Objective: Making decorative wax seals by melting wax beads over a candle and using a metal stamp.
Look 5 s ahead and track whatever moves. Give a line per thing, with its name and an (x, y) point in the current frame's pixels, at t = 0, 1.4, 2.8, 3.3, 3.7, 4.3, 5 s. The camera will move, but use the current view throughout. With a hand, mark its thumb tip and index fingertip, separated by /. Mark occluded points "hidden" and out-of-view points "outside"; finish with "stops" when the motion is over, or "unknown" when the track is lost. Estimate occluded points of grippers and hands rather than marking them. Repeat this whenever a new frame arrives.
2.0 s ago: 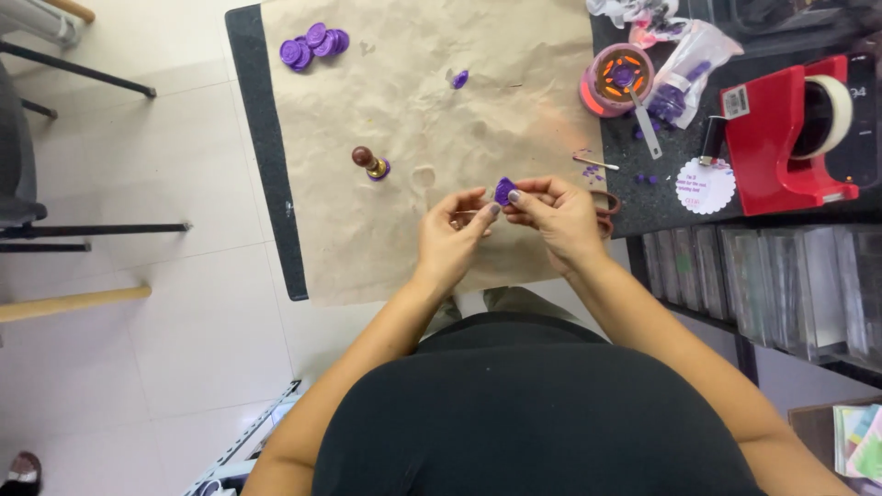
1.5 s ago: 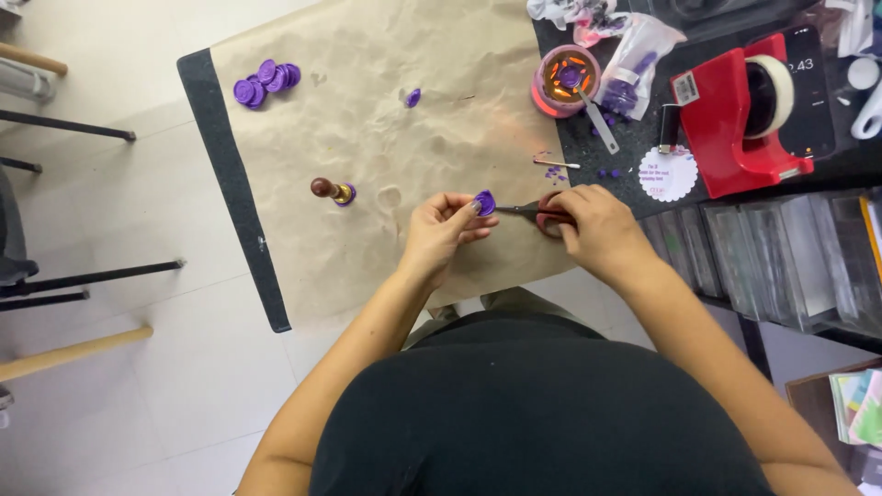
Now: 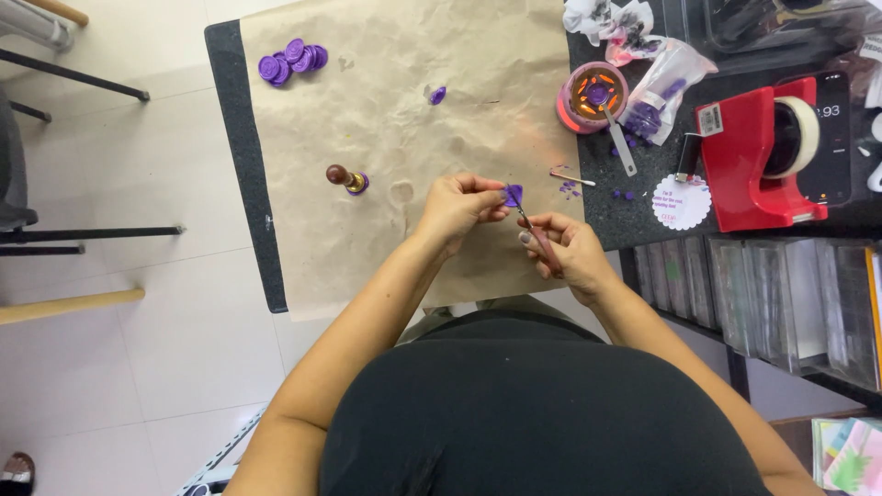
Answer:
red-handled scissors: (535, 231) (532, 253) (584, 214) (588, 225) (578, 209) (547, 237) (542, 230)
left hand: (502, 195)/(501, 188) (504, 210)/(514, 185) (588, 108)/(588, 104) (600, 87)/(602, 85) (500, 186)/(498, 176) (513, 206)/(513, 195) (509, 197)/(509, 184)
right hand: (517, 238)/(520, 224) (520, 258)/(528, 244) (580, 245)/(578, 222) (584, 241)/(576, 231) (584, 239)/(581, 212) (545, 249)/(538, 236) (532, 243)/(534, 232)

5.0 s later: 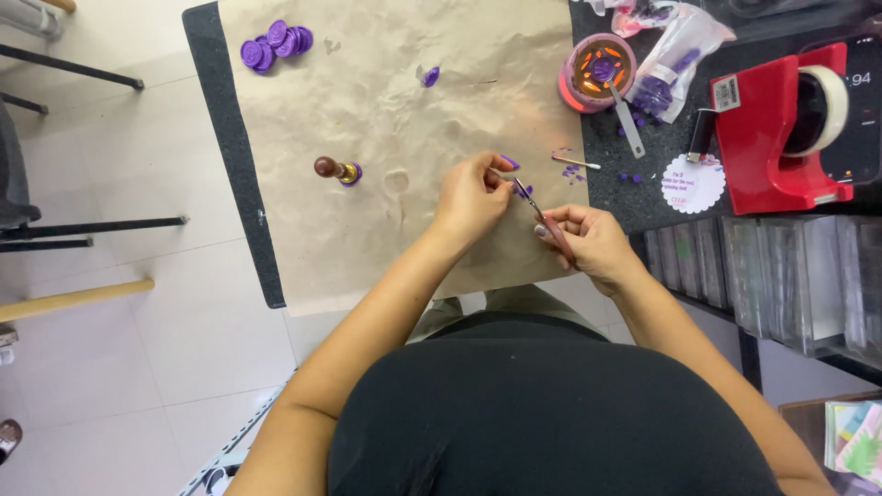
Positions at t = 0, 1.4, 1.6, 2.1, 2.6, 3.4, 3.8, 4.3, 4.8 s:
red-handled scissors: (544, 220) (537, 222) (535, 221) (580, 200) (560, 186) (553, 208) stops
left hand: (510, 186)/(510, 172) (506, 190)/(498, 173) (505, 188)/(496, 171) (529, 193)/(518, 178) (470, 152)/(464, 134) (454, 140)/(432, 111) (456, 139)/(435, 105) (454, 141)/(434, 109) (454, 142)/(434, 115)
right hand: (535, 234)/(537, 221) (531, 234)/(528, 225) (527, 239)/(528, 226) (575, 225)/(579, 194) (580, 188)/(579, 189) (438, 87)/(444, 80) (447, 83)/(438, 84) (439, 79)/(429, 73) (443, 77)/(442, 73)

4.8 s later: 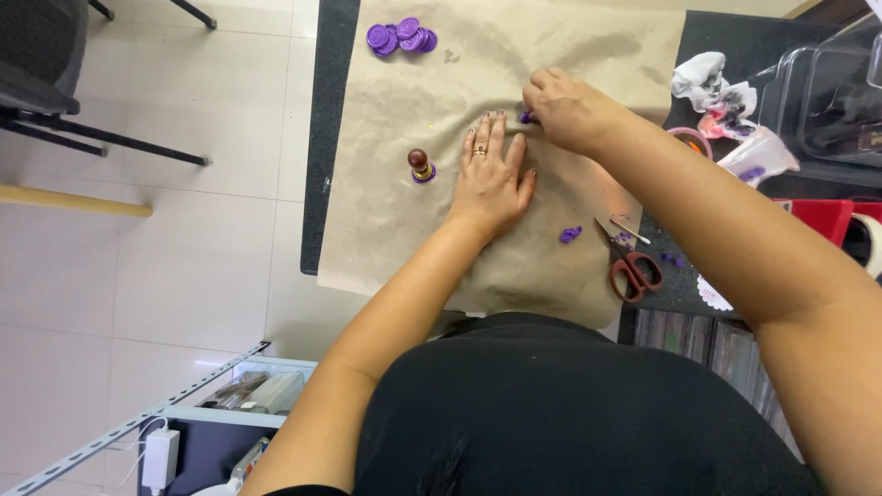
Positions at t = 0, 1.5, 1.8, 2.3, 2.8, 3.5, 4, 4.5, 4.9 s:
small purple wax blob: (526, 117) (526, 111) (532, 112) (532, 112) (532, 114) (527, 117) (525, 120) (537, 128) (550, 229)
left hand: (532, 174)/(521, 144) (526, 123)/(516, 114) (531, 115)/(521, 112) (531, 116)/(527, 114) (531, 114)/(526, 115) (531, 132)/(531, 103) (528, 142)/(529, 101) (534, 141)/(527, 94) (548, 218)/(547, 213)
right hand: (537, 114)/(536, 110) (537, 112)/(539, 112) (558, 99)/(545, 101) (540, 129)/(548, 99) (538, 115)/(539, 110) (536, 117)/(534, 111) (531, 119)/(537, 116) (545, 131)/(548, 129) (562, 235)/(560, 227)

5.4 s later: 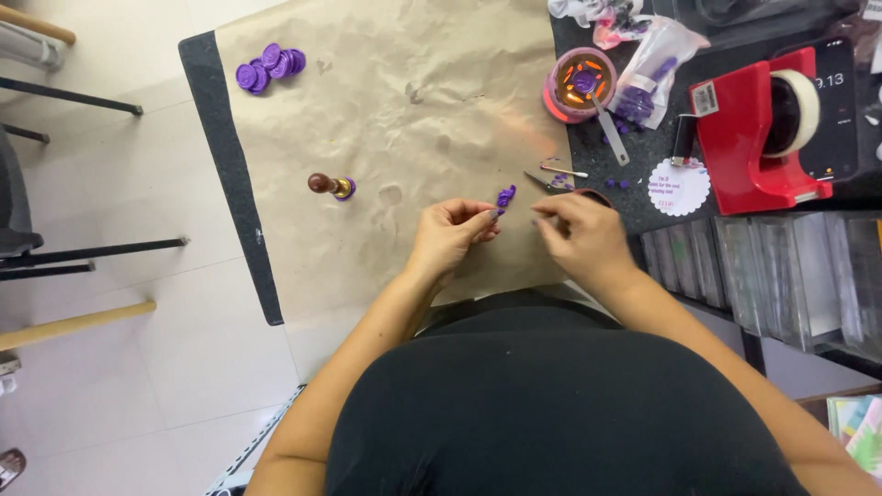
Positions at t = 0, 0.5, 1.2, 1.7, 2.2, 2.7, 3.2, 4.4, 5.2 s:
red-handled scissors: (568, 194) (565, 216) (532, 235) (542, 228) (539, 227) (549, 228) (545, 231) (595, 213) (596, 194)
small purple wax blob: (499, 211) (497, 198) (501, 203) (504, 199) (499, 192) (504, 194) (504, 204) hidden hidden
left hand: (494, 212)/(491, 209) (492, 198)/(489, 195) (500, 205)/(495, 199) (497, 203)/(511, 184) (497, 196)/(508, 188) (500, 193)/(503, 184) (502, 203)/(487, 180) (516, 206)/(521, 192) (494, 185)/(495, 182)
right hand: (538, 220)/(535, 211) (573, 234)/(570, 193) (529, 247)/(525, 231) (535, 236)/(531, 226) (535, 239)/(532, 233) (549, 242)/(542, 239) (542, 246)/(536, 238) (597, 228)/(601, 216) (587, 176)/(585, 186)

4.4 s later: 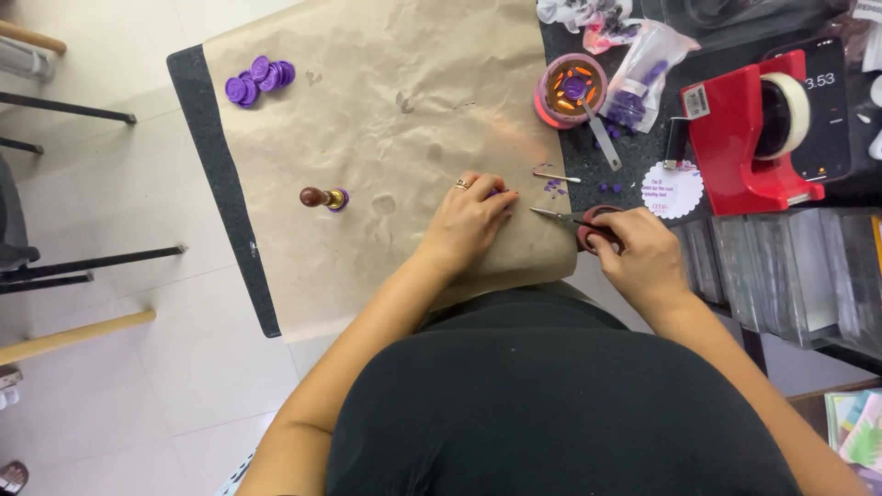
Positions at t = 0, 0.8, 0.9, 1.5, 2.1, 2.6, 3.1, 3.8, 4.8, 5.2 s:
red-handled scissors: (584, 225) (592, 202) stops
cotton swab: (557, 176) (557, 176) (557, 176) (551, 172) (549, 161) (602, 77) (594, 80) (600, 72) (598, 82) (596, 82)
metal wax melting spoon: (595, 125) (595, 125) (595, 125) (595, 125) (595, 125) (595, 125) (593, 123) (569, 129) stops
left hand: (509, 212)/(513, 199) (485, 193)/(487, 190) (493, 197)/(490, 188) (535, 183)/(520, 158) (538, 185)/(521, 158) (583, 150)/(575, 141) (617, 159)/(616, 149) (562, 157)/(582, 167) stops
right hand: (590, 233)/(594, 221) (579, 182)/(577, 191) (573, 181)/(574, 187) (572, 172)/(569, 176) (560, 153)/(574, 159) (624, 79)/(622, 78) (602, 85)/(607, 86) (613, 78)/(614, 79) (607, 88)/(609, 91) (601, 89)/(605, 90)

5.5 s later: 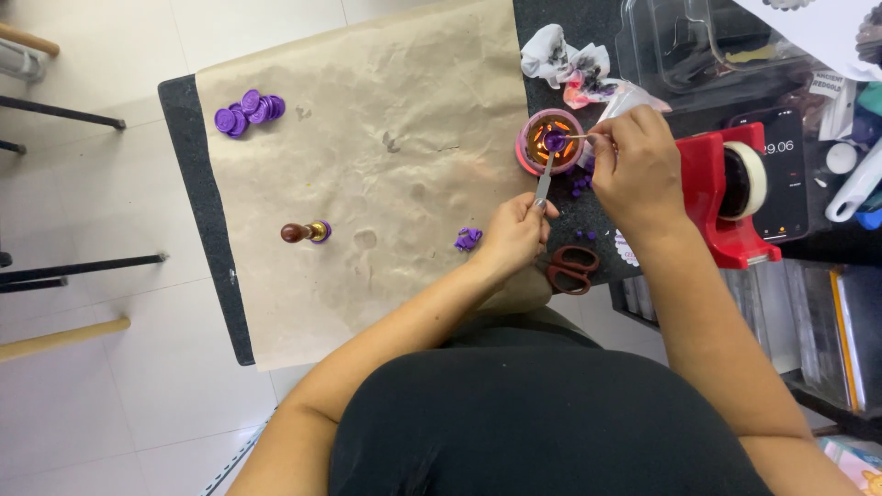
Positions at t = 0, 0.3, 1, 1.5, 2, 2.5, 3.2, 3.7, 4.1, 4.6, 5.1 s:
right hand: (591, 132)/(597, 138) (579, 135)/(595, 145) (583, 142)/(584, 147) (586, 145)/(592, 149) (593, 129)/(605, 141) (575, 146)/(589, 147) (576, 146)/(587, 148) (577, 144)/(586, 146) (592, 138)/(602, 142) (580, 140)/(596, 147) (580, 149)/(589, 149)

